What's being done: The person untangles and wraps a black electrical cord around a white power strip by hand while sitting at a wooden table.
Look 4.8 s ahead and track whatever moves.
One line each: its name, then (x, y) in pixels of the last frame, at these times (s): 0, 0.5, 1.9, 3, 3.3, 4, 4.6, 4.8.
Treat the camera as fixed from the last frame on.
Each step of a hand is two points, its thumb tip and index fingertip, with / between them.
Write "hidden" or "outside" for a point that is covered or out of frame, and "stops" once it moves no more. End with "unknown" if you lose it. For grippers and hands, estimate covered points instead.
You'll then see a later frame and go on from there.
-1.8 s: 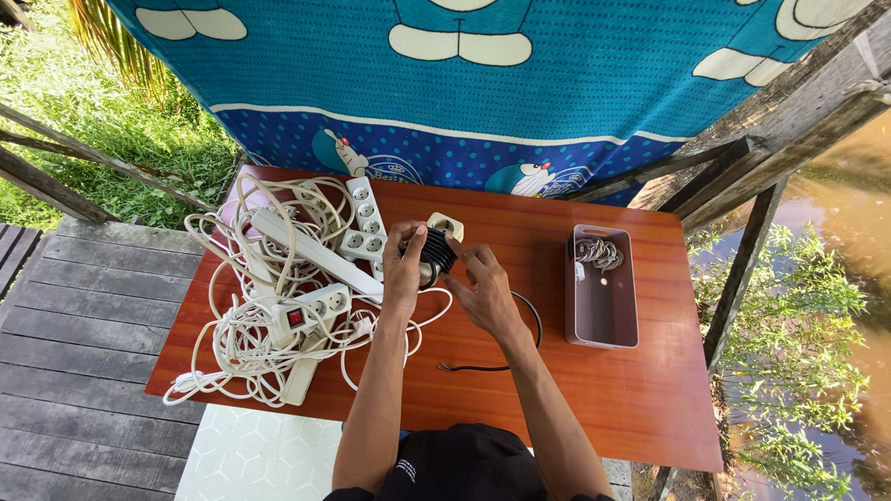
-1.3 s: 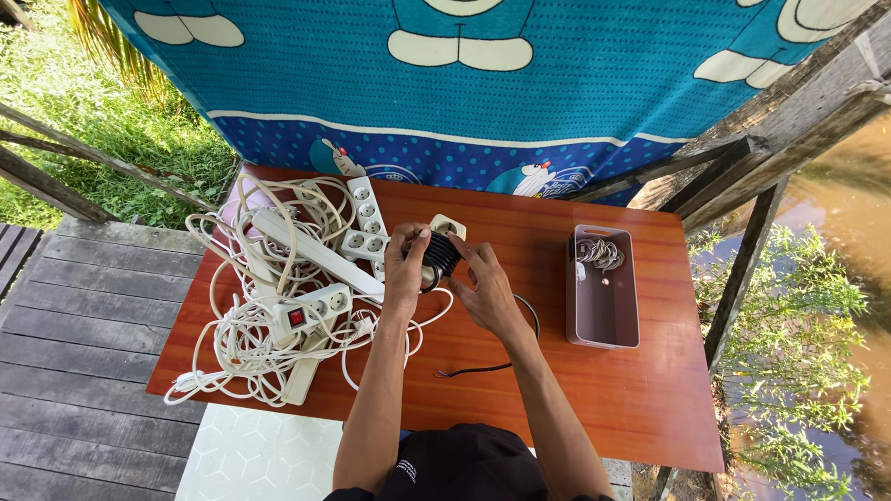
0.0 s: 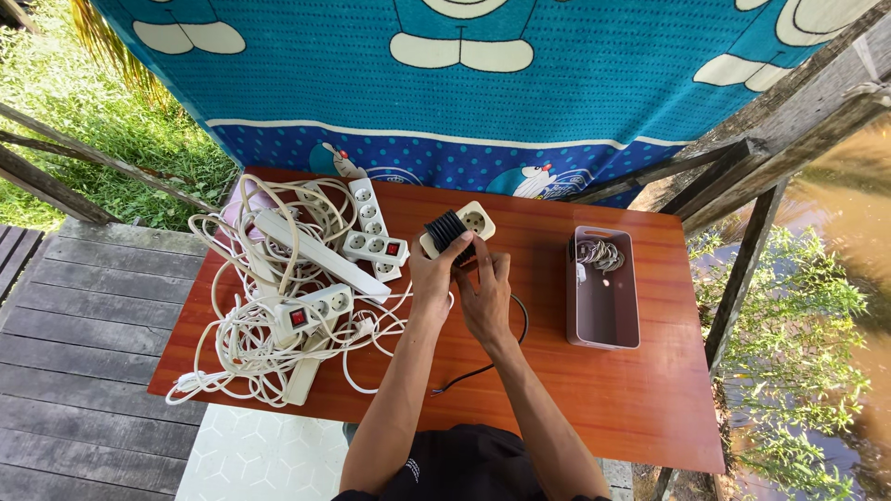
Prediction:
white power strip with black cord: (454, 230) (434, 229) (418, 256) (461, 287) (461, 269) (426, 247) (422, 249) (408, 247)
left hand: (468, 239)/(450, 228) (446, 232)/(424, 224) (435, 264)/(406, 245) (468, 303)/(462, 267) (468, 285)/(460, 255) (436, 247)/(427, 240) (435, 248)/(404, 237) (423, 247)/(392, 236)
right hand: (459, 272)/(476, 236) (456, 273)/(476, 226) (488, 239)/(470, 246) (505, 233)/(491, 238) (495, 248)/(484, 247) (461, 270)/(456, 255) (446, 283)/(447, 273) (443, 280)/(443, 272)

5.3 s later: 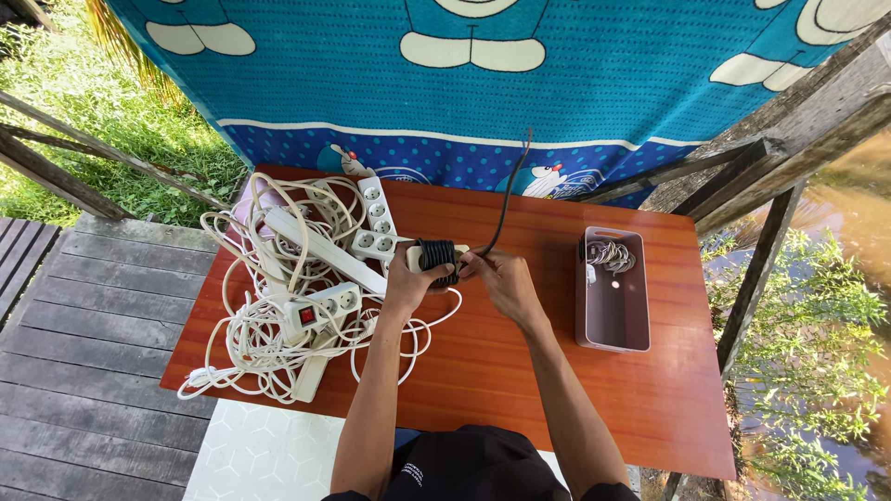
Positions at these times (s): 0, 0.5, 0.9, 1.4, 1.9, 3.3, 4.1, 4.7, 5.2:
white power strip with black cord: (437, 260) (458, 279) (465, 286) (459, 279) (447, 271) (407, 252) (431, 265) (423, 264) (415, 258)
left hand: (450, 264)/(426, 243) (466, 285)/(447, 259) (472, 296)/(460, 268) (465, 289)/(454, 262) (454, 281)/(445, 258) (417, 253)/(394, 242) (439, 264)/(426, 253) (434, 268)/(419, 254) (426, 260)/(410, 247)
right hand: (470, 256)/(465, 255) (477, 257)/(478, 263) (483, 264)/(482, 262) (487, 243)/(483, 246) (473, 240)/(466, 246) (471, 271)/(459, 258) (488, 241)/(485, 239) (507, 237)/(502, 232) (521, 275)/(505, 226)

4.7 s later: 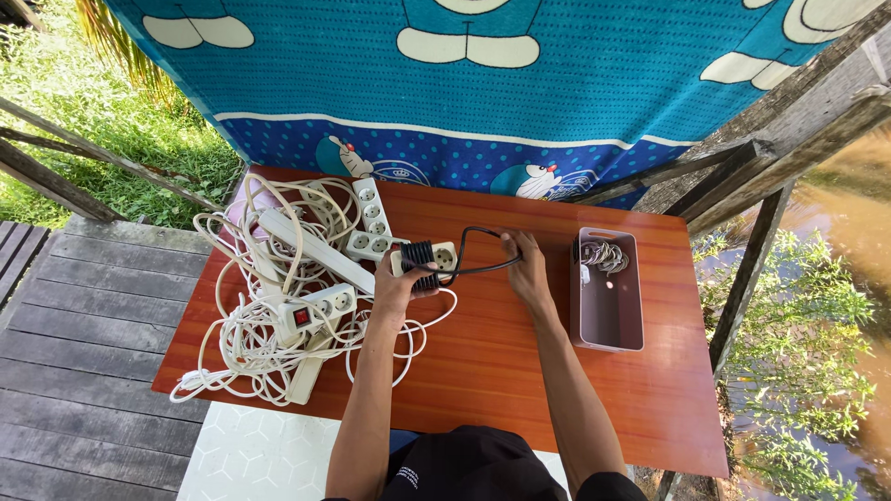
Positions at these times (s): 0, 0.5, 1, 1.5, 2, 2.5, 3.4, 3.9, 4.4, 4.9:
white power strip with black cord: (422, 262) (414, 255) (405, 236) (409, 230) (424, 233) (447, 267) (459, 272) (437, 238) (424, 233) (439, 251)
left hand: (434, 266)/(418, 252) (425, 258)/(409, 244) (417, 237)/(393, 226) (420, 230)/(397, 217) (436, 235)/(410, 210) (457, 274)/(441, 247) (464, 282)/(458, 251) (451, 240)/(426, 219) (441, 235)/(406, 216) (454, 253)/(425, 228)
right hand: (506, 235)/(501, 231) (520, 273)/(504, 224) (448, 297)/(456, 274) (444, 277)/(448, 272) (455, 276)/(466, 283) (474, 265)/(469, 260) (486, 252)/(474, 247) (469, 263)/(458, 265) (457, 283)/(449, 276) (476, 266)/(465, 269)

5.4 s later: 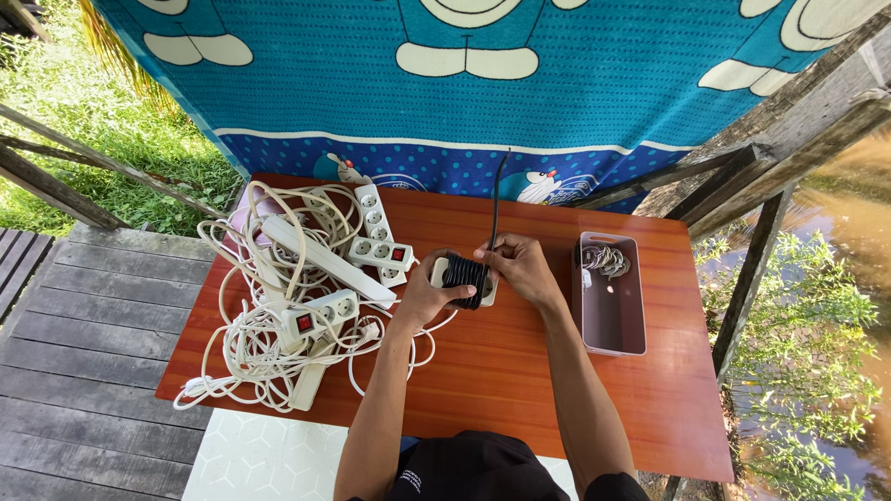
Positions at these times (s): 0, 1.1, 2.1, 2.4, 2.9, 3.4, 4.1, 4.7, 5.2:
white power strip with black cord: (464, 280) (449, 270) (423, 252) (440, 262) (440, 263) (435, 262) (428, 259) (429, 256) (447, 264)
left hand: (475, 291)/(459, 256) (458, 281)/(446, 246) (433, 252)/(405, 235) (449, 261)/(426, 243) (455, 267)/(431, 247) (450, 263)/(422, 249) (441, 259)/(414, 245) (436, 251)/(423, 244) (431, 249)/(436, 248)
right hand: (479, 252)/(481, 256) (484, 249)/(464, 250) (459, 280)/(460, 271) (466, 260)/(465, 266) (470, 252)/(480, 255) (461, 246)/(467, 246) (449, 267)/(445, 255) (448, 261)/(449, 242) (457, 289)/(465, 234)

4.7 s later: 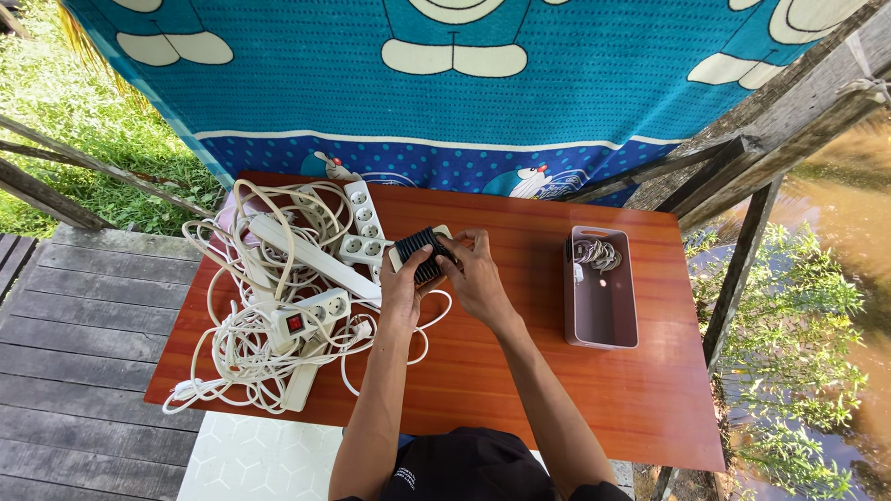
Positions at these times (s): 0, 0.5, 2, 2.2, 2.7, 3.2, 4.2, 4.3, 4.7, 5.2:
white power strip with black cord: (422, 253) (439, 262) (446, 256) (446, 256) (440, 243) (441, 243) (448, 243) (448, 244) (448, 247) (466, 260)
left hand: (428, 249)/(415, 241) (423, 247)/(428, 246) (421, 242)/(437, 244) (421, 242)/(438, 245) (445, 262)/(414, 232) (452, 263)/(416, 230) (452, 259)/(427, 232) (451, 259)/(428, 234) (444, 250)/(427, 240) (438, 234)/(456, 244)
right hand: (440, 258)/(441, 239) (450, 286)/(457, 231) (461, 283)/(472, 229) (462, 281)/(473, 230) (464, 255)/(470, 241) (469, 243)/(468, 236) (475, 242)/(466, 239) (474, 242)/(464, 240) (481, 229)/(472, 227) (488, 250)/(478, 241)

